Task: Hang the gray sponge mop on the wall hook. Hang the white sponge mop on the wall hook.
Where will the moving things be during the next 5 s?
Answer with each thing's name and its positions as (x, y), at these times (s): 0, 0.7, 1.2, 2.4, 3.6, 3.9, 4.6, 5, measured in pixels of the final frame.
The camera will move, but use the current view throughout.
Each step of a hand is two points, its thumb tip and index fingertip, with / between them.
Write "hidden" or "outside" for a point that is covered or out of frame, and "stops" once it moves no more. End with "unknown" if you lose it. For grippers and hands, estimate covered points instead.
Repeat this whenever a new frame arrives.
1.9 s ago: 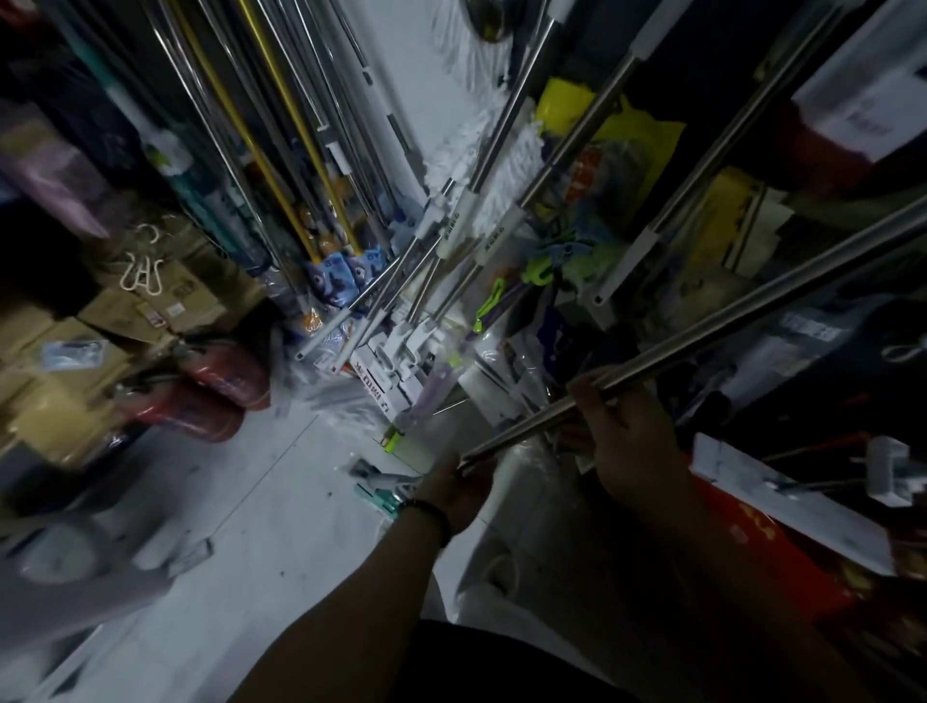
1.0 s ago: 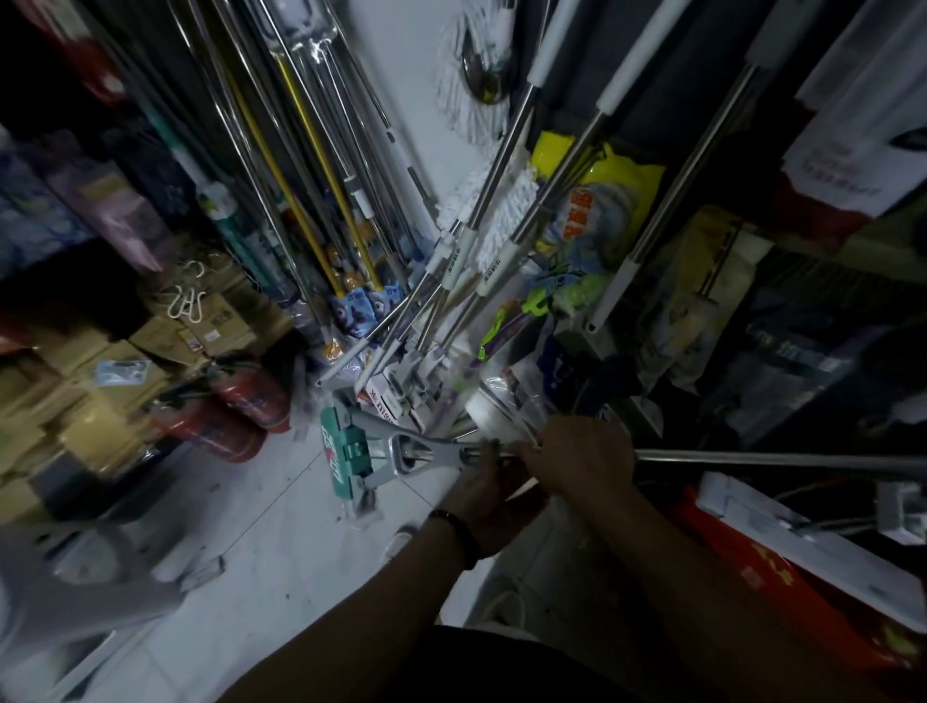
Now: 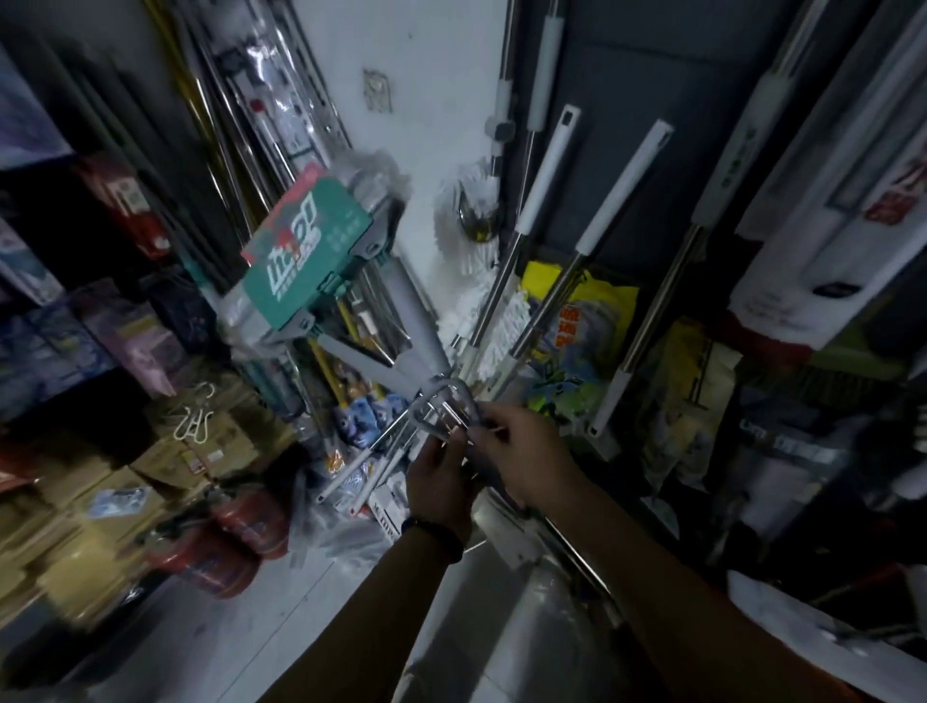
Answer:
gray sponge mop with green label: (475, 457) (584, 103) outside outside (599, 329) stops
white sponge mop with red lettering: (485, 319) (485, 319) (485, 319) (485, 319) (485, 319) (485, 319) (467, 321) (405, 361)
left hand: (464, 436)/(471, 427) (551, 89)/(582, 85) outside outside (475, 363)/(480, 361) (450, 368)/(455, 369) (434, 364)/(436, 368) (383, 402)/(388, 407)
right hand: (469, 428)/(468, 418) (619, 103)/(599, 97) outside outside (531, 346)/(544, 350) (507, 329)/(513, 342) (467, 299)/(476, 307) (402, 368)/(406, 370)

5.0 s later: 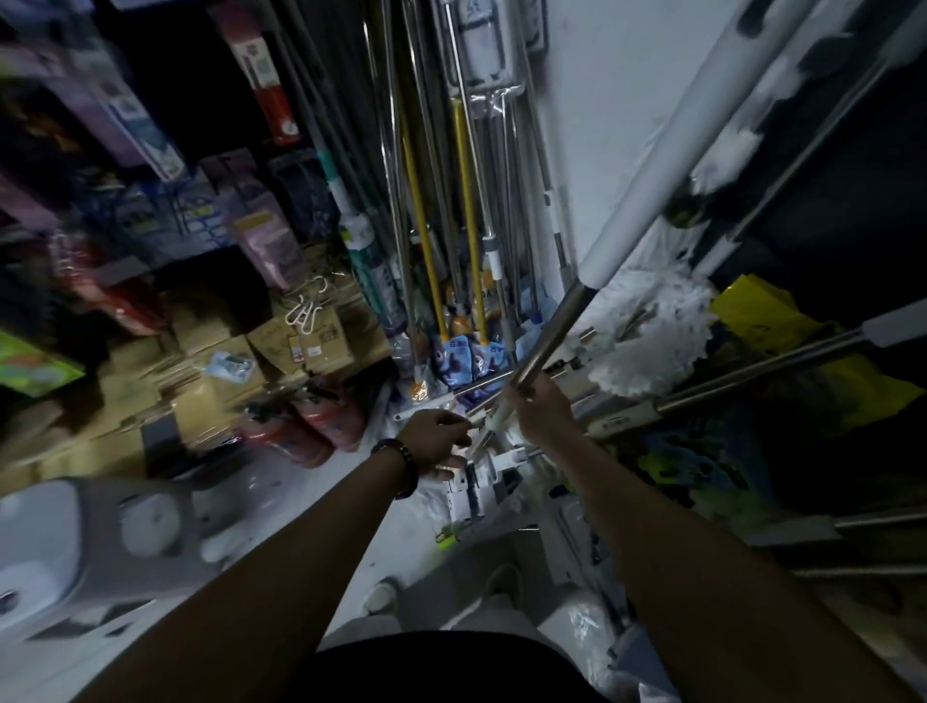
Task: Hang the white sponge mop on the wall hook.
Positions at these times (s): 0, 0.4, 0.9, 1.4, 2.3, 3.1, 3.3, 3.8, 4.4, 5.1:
white sponge mop with red lettering: (510, 399) (377, 408) (293, 465) (357, 532) (497, 673) (473, 568) (476, 558) (494, 444) outside hidden
left hand: (468, 425)/(472, 431) (385, 473)/(392, 479) (336, 501)/(340, 517) (392, 529)/(399, 533) (444, 548)/(462, 584) (456, 509)/(467, 490) (463, 513)/(475, 484) (473, 361)/(498, 343) unknown
right hand: (507, 385)/(512, 384) (424, 372)/(434, 377) (362, 425)/(384, 437) (416, 519)/(405, 540) (501, 664)/(539, 679) (483, 544)/(507, 525) (474, 489)/(501, 464) (499, 356)/(492, 352) unknown

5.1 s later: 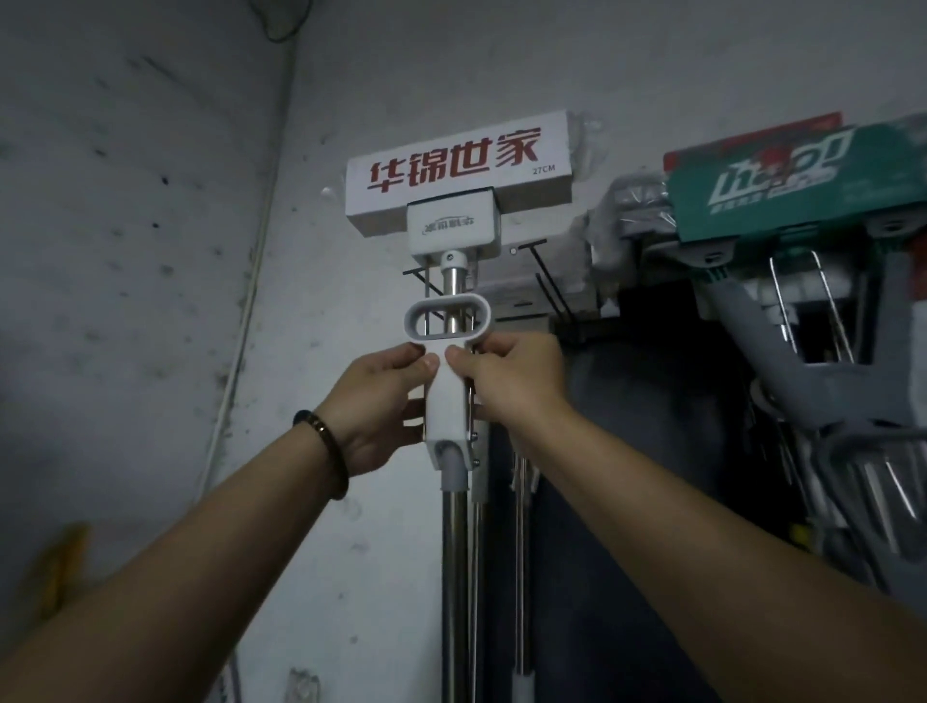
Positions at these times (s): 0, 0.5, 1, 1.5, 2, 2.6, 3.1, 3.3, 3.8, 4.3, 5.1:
white sponge mop with red lettering: (452, 457) (496, 470) (511, 486) (518, 528) outside stops
left hand: (438, 360)/(455, 360) (475, 392)/(489, 394) (479, 423)/(493, 421) (475, 558)/(473, 534) outside outside outside outside unknown
right hand: (448, 351)/(450, 351) (483, 386)/(487, 397) (496, 425)/(503, 434) (492, 549)/(499, 541) outside outside outside outside outside unknown

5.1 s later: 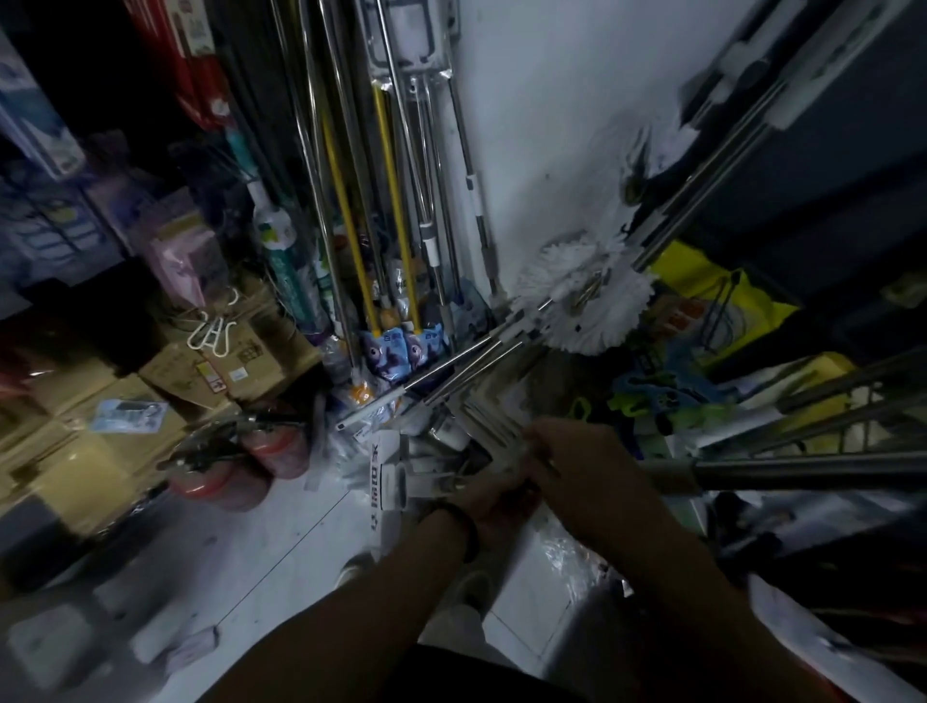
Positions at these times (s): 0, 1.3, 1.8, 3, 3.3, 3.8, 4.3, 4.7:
white sponge mop with red lettering: (608, 475) (578, 440) (570, 391) hidden hidden hidden hidden hidden
left hand: (531, 479)/(540, 471) (567, 420)/(569, 412) (552, 361)/(546, 351) unknown
right hand: (525, 451)/(518, 446) (547, 404)/(574, 397) (554, 344)/(548, 325) unknown

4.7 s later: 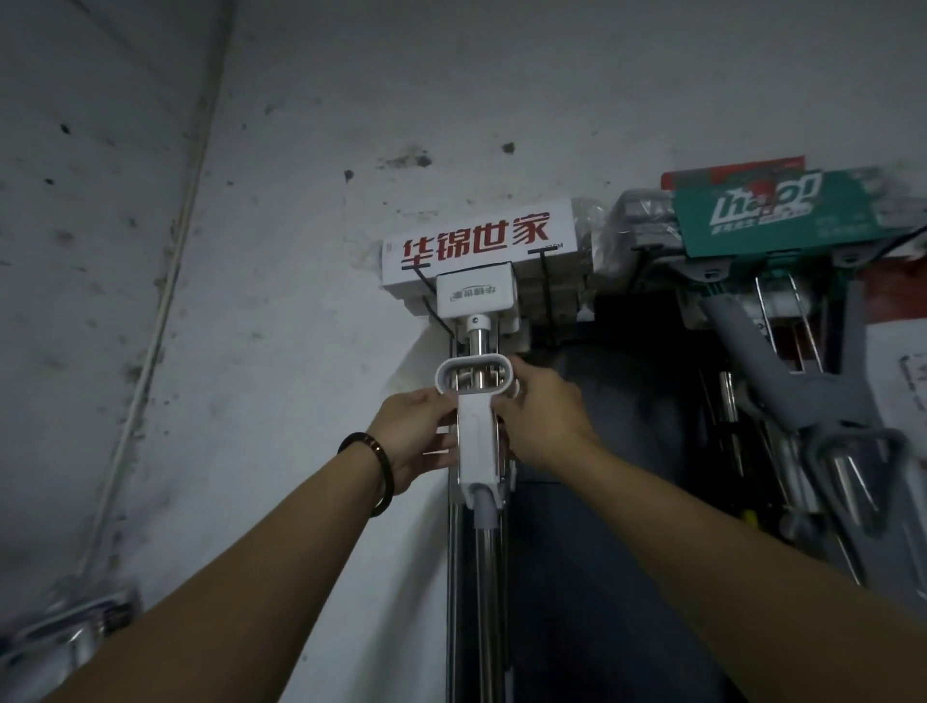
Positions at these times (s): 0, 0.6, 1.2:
white sponge mop with red lettering: (482, 493) (479, 616) (479, 616)
left hand: (461, 398)/(468, 406) outside outside
right hand: (493, 395)/(485, 373) (541, 684)/outside outside

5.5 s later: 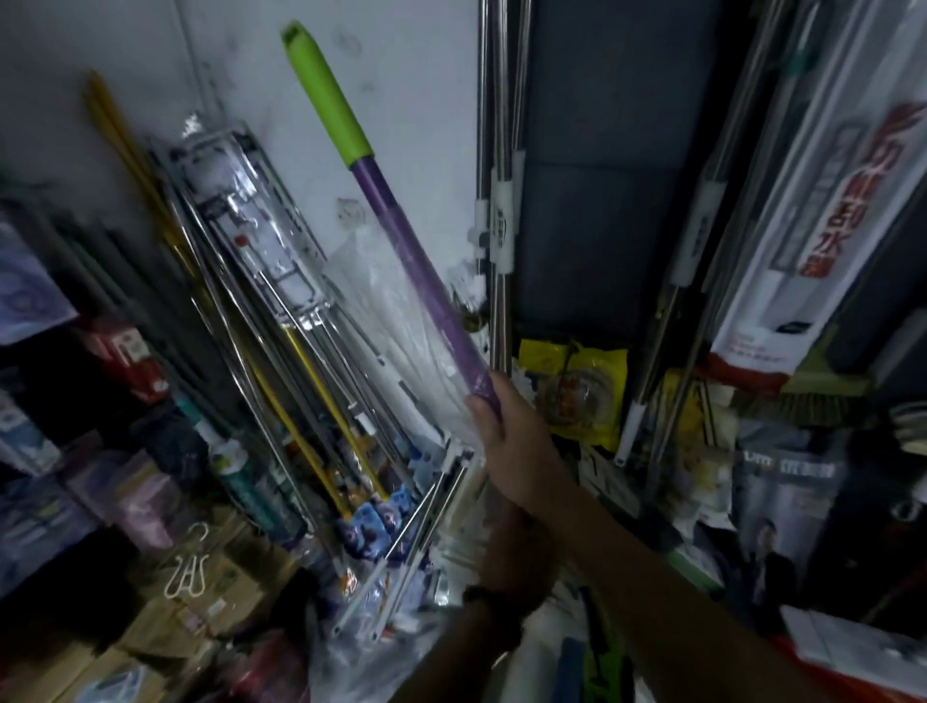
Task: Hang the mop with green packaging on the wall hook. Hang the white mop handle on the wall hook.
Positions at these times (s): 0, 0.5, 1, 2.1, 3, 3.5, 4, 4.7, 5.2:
purple and green mop in plastic wrap: (485, 399) (482, 268) (542, 150) outside (687, 5) outside (636, 12) (636, 12) hidden
right hand: (474, 396)/(472, 381) (513, 345)/(497, 321) (567, 121)/(593, 64) outside outside outside (572, 82)/(583, 64) (436, 428)/(436, 434) (447, 404)/(455, 416)

